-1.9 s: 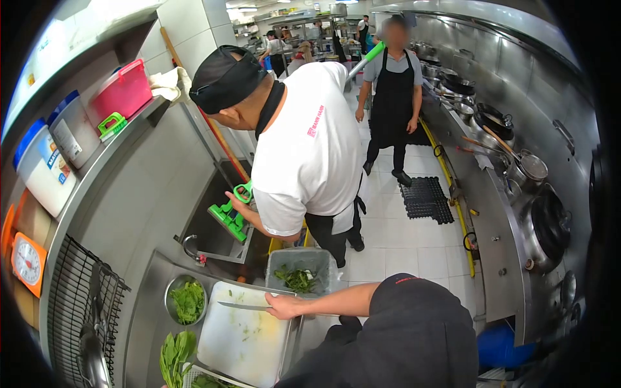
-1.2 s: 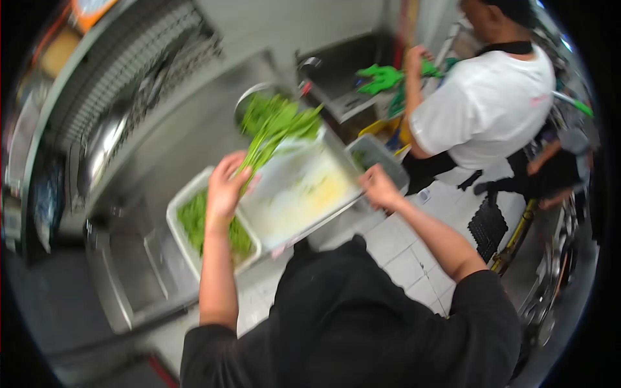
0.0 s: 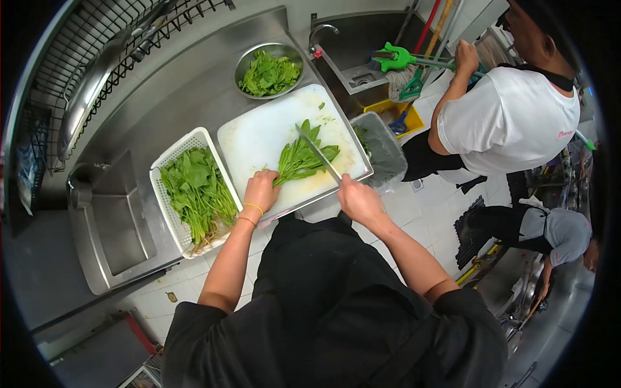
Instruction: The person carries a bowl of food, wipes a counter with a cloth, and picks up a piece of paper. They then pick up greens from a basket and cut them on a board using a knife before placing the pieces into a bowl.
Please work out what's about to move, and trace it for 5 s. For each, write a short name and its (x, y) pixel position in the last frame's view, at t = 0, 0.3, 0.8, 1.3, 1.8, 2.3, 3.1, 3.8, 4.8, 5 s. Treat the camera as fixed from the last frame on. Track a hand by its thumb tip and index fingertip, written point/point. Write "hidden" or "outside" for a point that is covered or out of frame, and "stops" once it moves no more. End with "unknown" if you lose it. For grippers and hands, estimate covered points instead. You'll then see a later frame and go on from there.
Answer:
steel cleaver with dark handle: (323, 159) (311, 157) (298, 166) (292, 165) (280, 185) (358, 161) (380, 188) (326, 163) (343, 188) (329, 189)
large bunch of leafy greens: (302, 159) (301, 157) (302, 156) (301, 155) (298, 156) (301, 156) (312, 154) (309, 117) (303, 165) (291, 170)
left hand: (277, 185)/(277, 175) (277, 185)/(277, 177) (274, 188)/(273, 181) (274, 188)/(273, 181) (269, 193)/(269, 187) (273, 178)/(268, 175) (325, 131)/(310, 118) (312, 121)/(306, 111) (306, 174)/(298, 155) (292, 185)/(283, 162)
right hand: (342, 189)/(348, 184) (330, 186)/(335, 181) (323, 191)/(329, 187) (315, 190)/(320, 185) (301, 205)/(306, 199) (366, 181)/(369, 186) (389, 203)/(386, 209) (330, 167)/(327, 173) (355, 204)/(350, 208) (342, 204)/(337, 208)

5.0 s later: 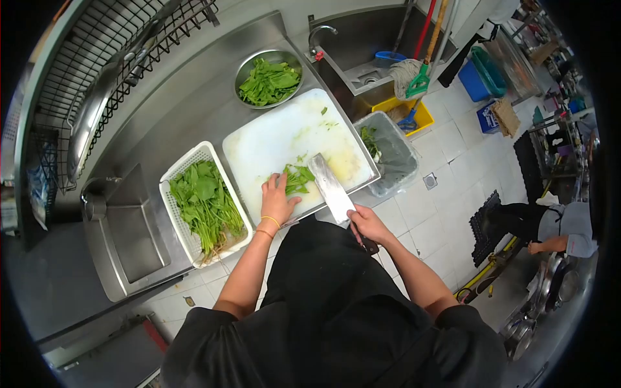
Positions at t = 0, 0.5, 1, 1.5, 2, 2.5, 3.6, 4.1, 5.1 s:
steel cleaver with dark handle: (335, 196) (313, 179) (313, 151) (329, 154) (312, 151) (311, 152) (312, 151) (317, 153) (344, 160)
large bunch of leafy greens: (296, 178) (291, 151) (262, 78) hidden hidden hidden hidden hidden hidden
sprig of broad leafy greens: hidden hidden hidden hidden (188, 220) (155, 202) (189, 185) (241, 116) (304, 162)
left hand: (297, 193)/(287, 170) (292, 160)/(288, 144) (265, 74)/(262, 71) (240, 118)/(238, 115) (200, 229)/(193, 230) (157, 222)/(154, 220) (183, 197)/(185, 203) (220, 145)/(219, 144) (283, 184)/(281, 179)
right hand: (348, 210)/(344, 215) (325, 186)/(320, 191) (326, 165)/(329, 174) (345, 176)/(350, 176) (332, 176)/(331, 157) (331, 177)/(330, 158) (331, 177)/(332, 160) (334, 176)/(332, 158) (362, 187)/(367, 181)

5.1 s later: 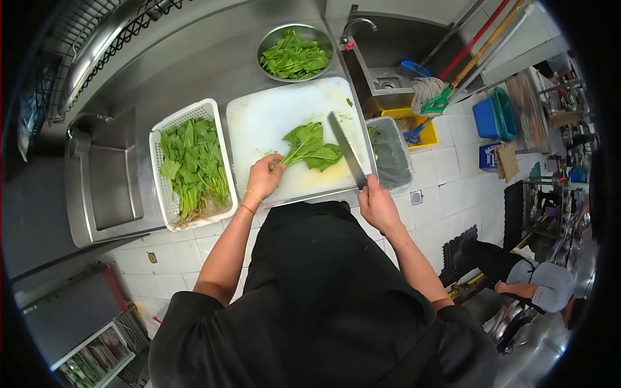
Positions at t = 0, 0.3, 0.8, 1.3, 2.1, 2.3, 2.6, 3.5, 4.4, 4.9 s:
steel cleaver with dark handle: (350, 157) (314, 146) (311, 156) (321, 169) (297, 177) (296, 182) (296, 181) (383, 196) (355, 175) (328, 151)
sprig of broad leafy greens: (307, 147) (308, 147) (310, 146) (311, 146) (311, 147) (311, 147) (312, 146) (315, 147) (323, 147) (318, 117)
left hand: (280, 164)/(279, 158) (283, 165)/(281, 159) (284, 170)/(283, 165) (282, 173)/(279, 166) (277, 173)/(273, 172) (277, 173)/(275, 172) (274, 173)/(272, 171) (293, 168)/(292, 159) (311, 145)/(318, 129) (314, 127)/(315, 111)
right hand: (362, 189)/(368, 185) (335, 181)/(340, 178) (330, 186)/(335, 179) (340, 196)/(346, 193) (320, 200)/(325, 196) (321, 205)/(325, 199) (322, 205)/(327, 199) (390, 213)/(388, 216) (361, 191)/(357, 193) (334, 160)/(326, 158)

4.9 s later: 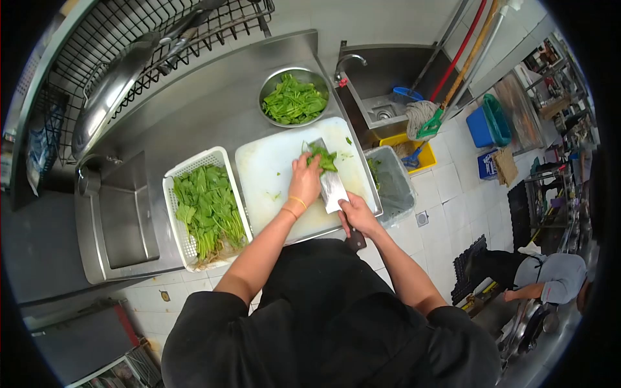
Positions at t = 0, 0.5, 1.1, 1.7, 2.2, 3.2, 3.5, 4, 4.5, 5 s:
steel cleaver with dark handle: (334, 190) (344, 176) (340, 184) (341, 183) (342, 181) (357, 183) (342, 222) (381, 206) (331, 203) (358, 200)
sprig of broad leafy greens: (321, 158) (286, 85) hidden hidden hidden hidden hidden hidden hidden hidden
small sprig of leafy greens: hidden hidden hidden hidden (194, 219) (308, 192) (299, 194) (327, 191) stops
left hand: (318, 168)/(318, 153) (298, 95)/(295, 91) (216, 201)/(207, 204) (202, 234)/(194, 235) (200, 222)/(191, 218) (299, 193)/(296, 194) (292, 195)/(286, 195) (315, 188)/(309, 185) (292, 191)/(286, 194) (320, 199)/(309, 191)
right hand: (340, 198)/(332, 197) (352, 193)/(354, 198) (350, 201)/(354, 199) (351, 198)/(354, 195) (352, 196)/(356, 194) (367, 206)/(371, 207) (359, 235)/(363, 236) (385, 226)/(390, 228) (347, 232)/(352, 227) (368, 222)/(373, 220)

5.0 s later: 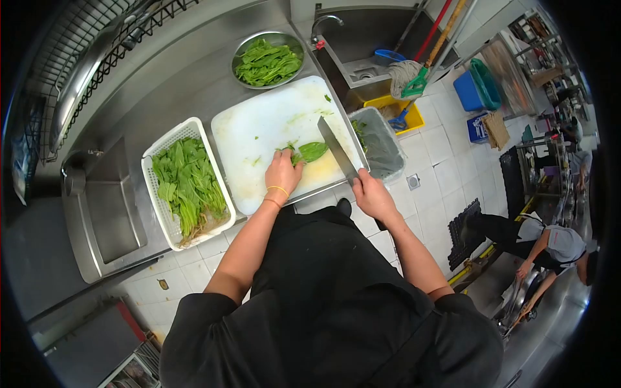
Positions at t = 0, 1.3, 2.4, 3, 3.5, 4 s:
steel cleaver with dark handle: (342, 157) (348, 163) (404, 167) (364, 158) (353, 142) (342, 144)
left hand: (301, 160)/(290, 153) (286, 158)/(287, 152) (307, 152)/(301, 145) (237, 55)/(228, 56) (156, 167)/(150, 174) (175, 199)/(165, 200)
right hand: (354, 180)/(360, 178) (365, 183)/(367, 178) (402, 184)/(404, 188) (371, 186)/(375, 188) (358, 169)/(362, 172) (351, 157)/(355, 158)

